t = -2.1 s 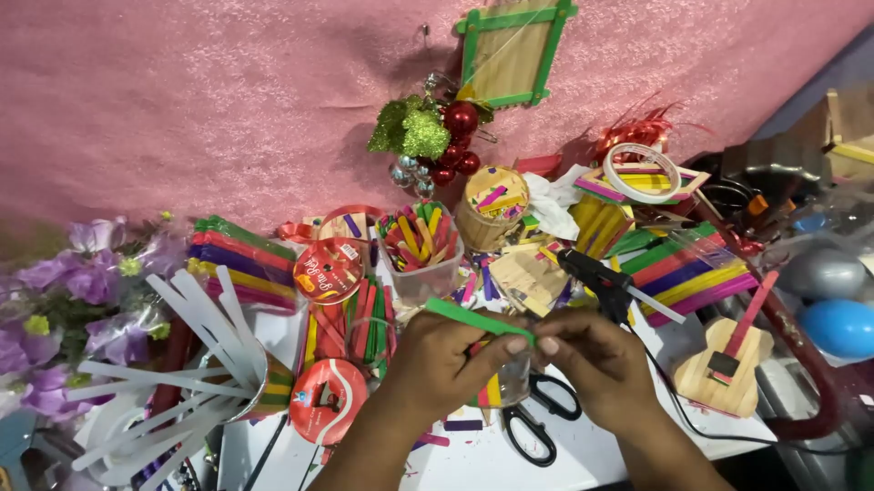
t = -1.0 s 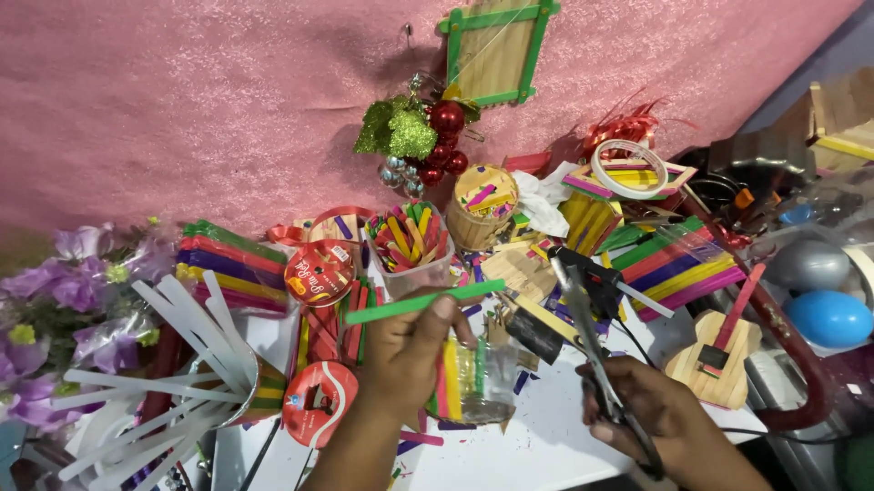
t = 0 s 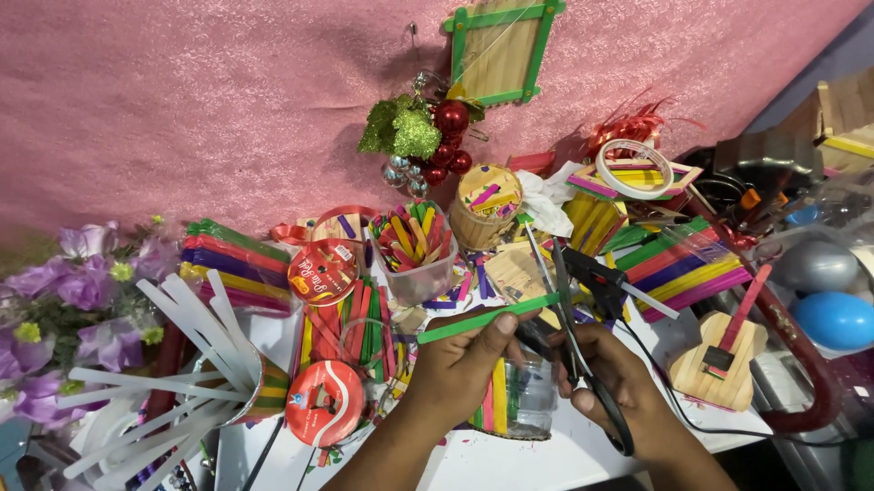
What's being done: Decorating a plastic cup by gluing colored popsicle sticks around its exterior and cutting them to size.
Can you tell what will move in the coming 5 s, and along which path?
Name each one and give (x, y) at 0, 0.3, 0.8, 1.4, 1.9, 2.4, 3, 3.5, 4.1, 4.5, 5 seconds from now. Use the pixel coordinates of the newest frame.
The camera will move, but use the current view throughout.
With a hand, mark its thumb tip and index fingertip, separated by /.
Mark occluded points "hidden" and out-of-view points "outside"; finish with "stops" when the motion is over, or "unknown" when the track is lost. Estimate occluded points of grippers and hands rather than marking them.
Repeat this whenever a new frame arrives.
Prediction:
green popsicle stick: (488, 318) (488, 318) (488, 320) (485, 316) (428, 297) (422, 294) (491, 325) (464, 276) (444, 285) (458, 299) (456, 293)
black-handled scissors: (574, 348) (571, 348) (569, 348) (567, 344) (568, 366) (540, 395) (540, 387) stops
black hot glue gun: (597, 276) (597, 276) (597, 276) (597, 276) (597, 276) (597, 276) (593, 276) (602, 265) (621, 277) (589, 313) (623, 306)
clear plastic cup with colored sticks: (513, 398) (513, 398) (512, 400) (512, 398) (474, 366) (470, 367) (488, 368) (469, 371) stops
left hand: (507, 321)/(533, 315) (507, 321)/(534, 315) (509, 318)/(536, 335) (510, 314)/(520, 366) (455, 306)/(468, 312) (450, 310)/(469, 313) (508, 331)/(495, 352) (485, 313)/(464, 321) (461, 288)/(454, 285) (473, 297)/(455, 298) (462, 293)/(452, 291)
right hand: (576, 393)/(555, 344) (573, 393)/(554, 343) (571, 390)/(549, 348) (565, 386)/(548, 347) (560, 400)/(563, 348) (546, 407)/(540, 375) (602, 325)/(626, 312) (603, 301)/(607, 297) (615, 320)/(608, 318) (586, 353)/(579, 335) (606, 342)/(600, 322)

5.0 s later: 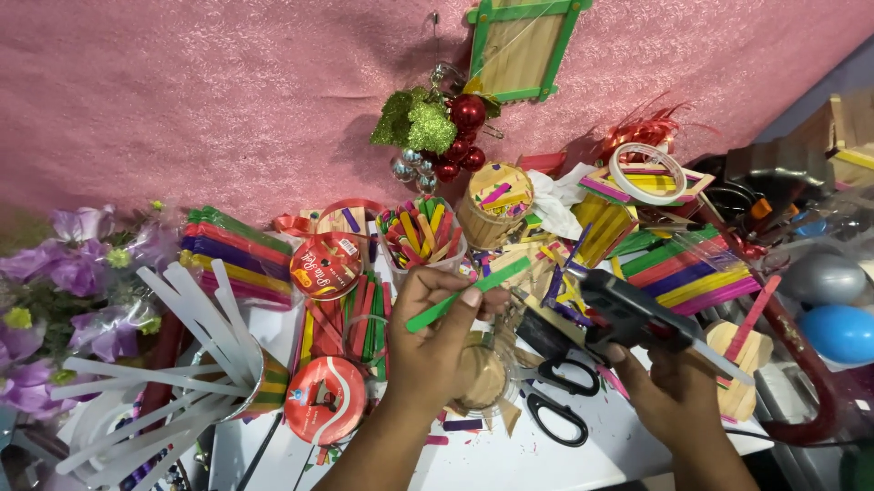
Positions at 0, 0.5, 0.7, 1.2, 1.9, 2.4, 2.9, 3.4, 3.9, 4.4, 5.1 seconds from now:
green popsicle stick: (468, 293) (469, 263) (465, 253) (468, 252) (479, 258) stops
black hot glue gun: (635, 312) (643, 273) (590, 250) (580, 256) (574, 265) (577, 264) (583, 262) (576, 266) (571, 271) (564, 276) (559, 278)
left hand: (474, 294)/(464, 291) (464, 280)/(463, 260) (453, 275)/(458, 246) (451, 274)/(461, 243) (462, 280)/(474, 253) stops
right hand: (613, 348)/(607, 327) (582, 291)/(573, 272) (544, 265)/(546, 253) (555, 277)/(555, 265) (557, 286)/(557, 283) (557, 280)/(554, 281) (559, 275)/(553, 281) (557, 283)/(553, 287) (556, 288)/(555, 292) (549, 291)/(553, 291) (545, 297)/(551, 296)

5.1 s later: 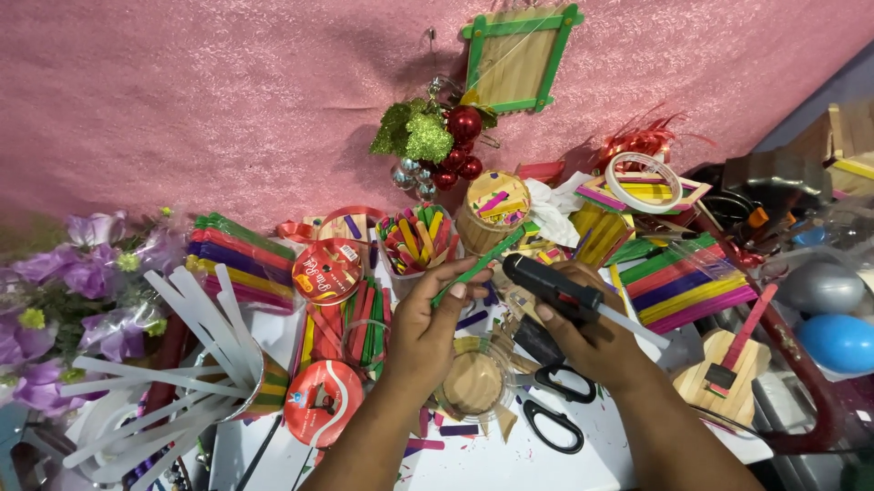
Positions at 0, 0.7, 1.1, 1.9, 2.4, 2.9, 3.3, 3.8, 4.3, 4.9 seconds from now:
black hot glue gun: (552, 285) (553, 284) (572, 272) (541, 296) (545, 291) (544, 292) (541, 296) (577, 273) (579, 273) (670, 254)
right hand: (541, 304)/(547, 302) (539, 306)/(549, 303) (559, 292)/(561, 295) (532, 311)/(538, 314) (533, 308)/(541, 307) (537, 305)/(540, 306) (533, 311)/(537, 308) (560, 292)/(562, 304) (558, 287)/(560, 293) (629, 264)/(640, 266)

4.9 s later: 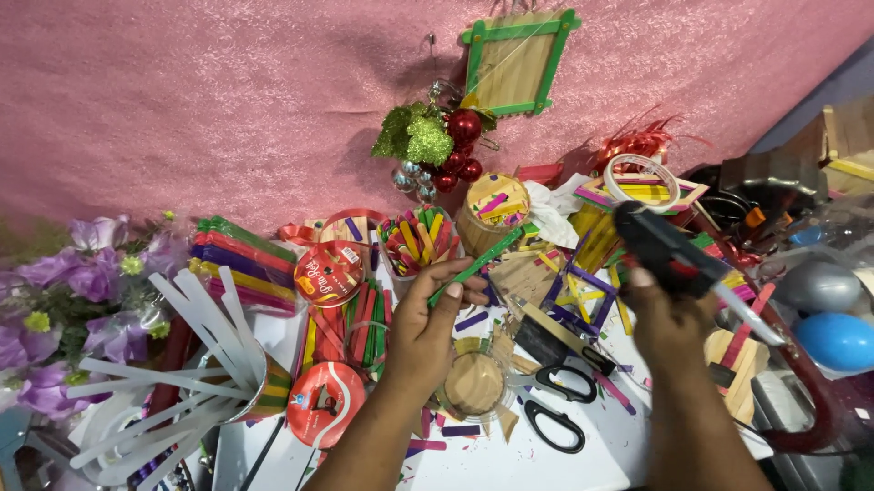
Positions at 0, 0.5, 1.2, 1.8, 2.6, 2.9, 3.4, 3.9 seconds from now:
green popsicle stick: (475, 266) (472, 265) (479, 268) (484, 266) (585, 256) (562, 267) (604, 188) (578, 201)
black hot glue gun: (666, 251) (600, 270) (593, 276) (578, 259) stops
clear plastic cup with colored sticks: (472, 379) (472, 379) (472, 379) (472, 379) (483, 375) (479, 365) (533, 336) (510, 308)
left hand: (453, 286)/(468, 262) (451, 287)/(465, 261) (458, 291)/(466, 265) (465, 297)/(474, 286) (508, 438)/(481, 397) (469, 404)/(469, 394) (562, 409)/(520, 286) (517, 349)/(476, 259)
right hand: (627, 263)/(638, 265) (597, 300)/(600, 275) (596, 314)/(622, 315) (568, 353)/(563, 352) (578, 326)/(576, 307) (585, 321)/(569, 316) (598, 261)/(595, 242) (576, 265)/(572, 254)

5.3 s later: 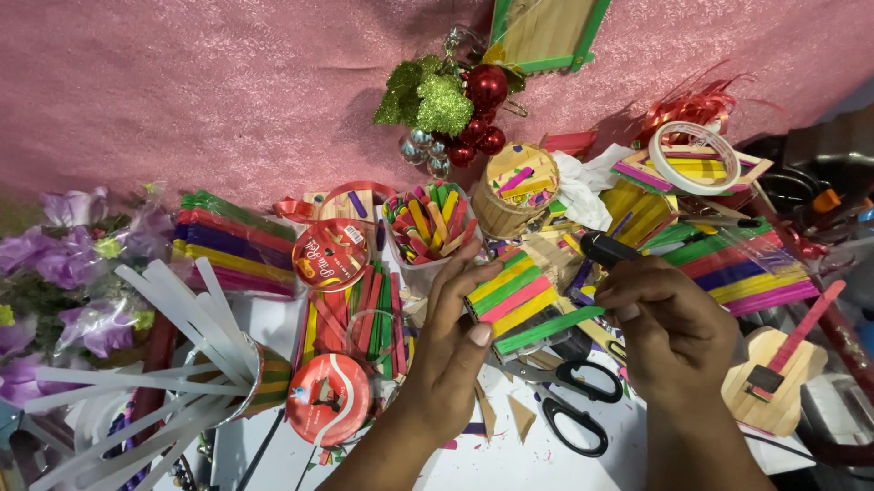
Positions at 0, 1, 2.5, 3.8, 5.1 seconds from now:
green popsicle stick: (550, 329) (558, 324) (585, 314) (599, 318) (594, 309)
left hand: (483, 324)/(499, 268) (508, 338)/(506, 279) (513, 350)/(502, 289) (537, 377)/(529, 298) (528, 355)/(513, 294)
right hand: (627, 298)/(606, 302) (615, 293)/(598, 301) (558, 331)/(558, 330) (547, 353)/(525, 319) (565, 325)/(554, 307)

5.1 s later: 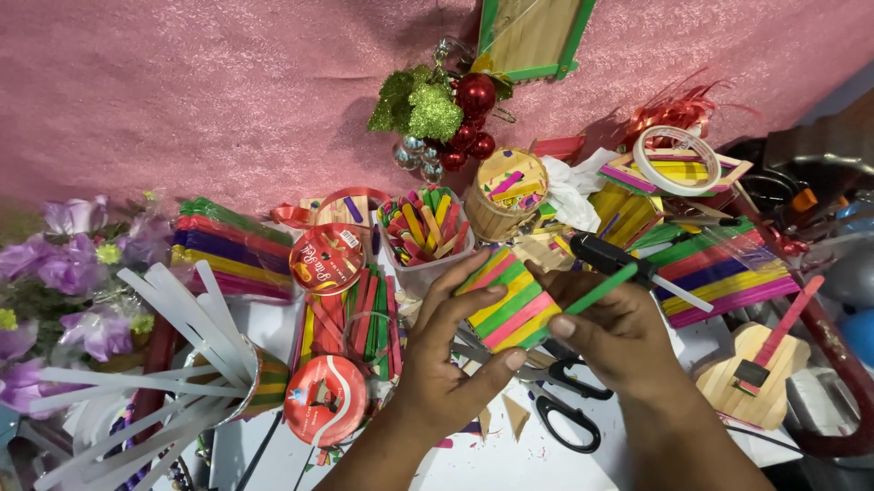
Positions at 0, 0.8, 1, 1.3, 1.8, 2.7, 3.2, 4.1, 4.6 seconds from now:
green popsicle stick: (579, 306) (498, 294) (498, 295) (528, 297) (520, 296) (465, 306) (500, 303) (581, 332) (587, 335)
black-handled scissors: (554, 396) (554, 396) (554, 396) (554, 396) (554, 396) (553, 400) (592, 379) (580, 377) (576, 368)
clear plastic cup with colored sticks: (511, 306) (506, 325) (507, 327) (506, 335) (502, 311) (482, 323) (464, 309) (495, 328) (502, 330)
left hand: (516, 350)/(501, 291) (534, 378)/(479, 293) (536, 380)/(479, 294) (544, 388)/(493, 302) (526, 354)/(449, 245) (436, 347)/(435, 270) (450, 341)/(432, 256) (519, 362)/(482, 288) (527, 366)/(494, 290)
right hand: (552, 322)/(542, 305) (547, 315)/(517, 258) (547, 319)/(518, 260) (545, 338)/(520, 265) (531, 346)/(528, 279) (560, 421)/(557, 371) (608, 430)/(588, 369) (579, 437)/(567, 367) (568, 424)/(572, 361)

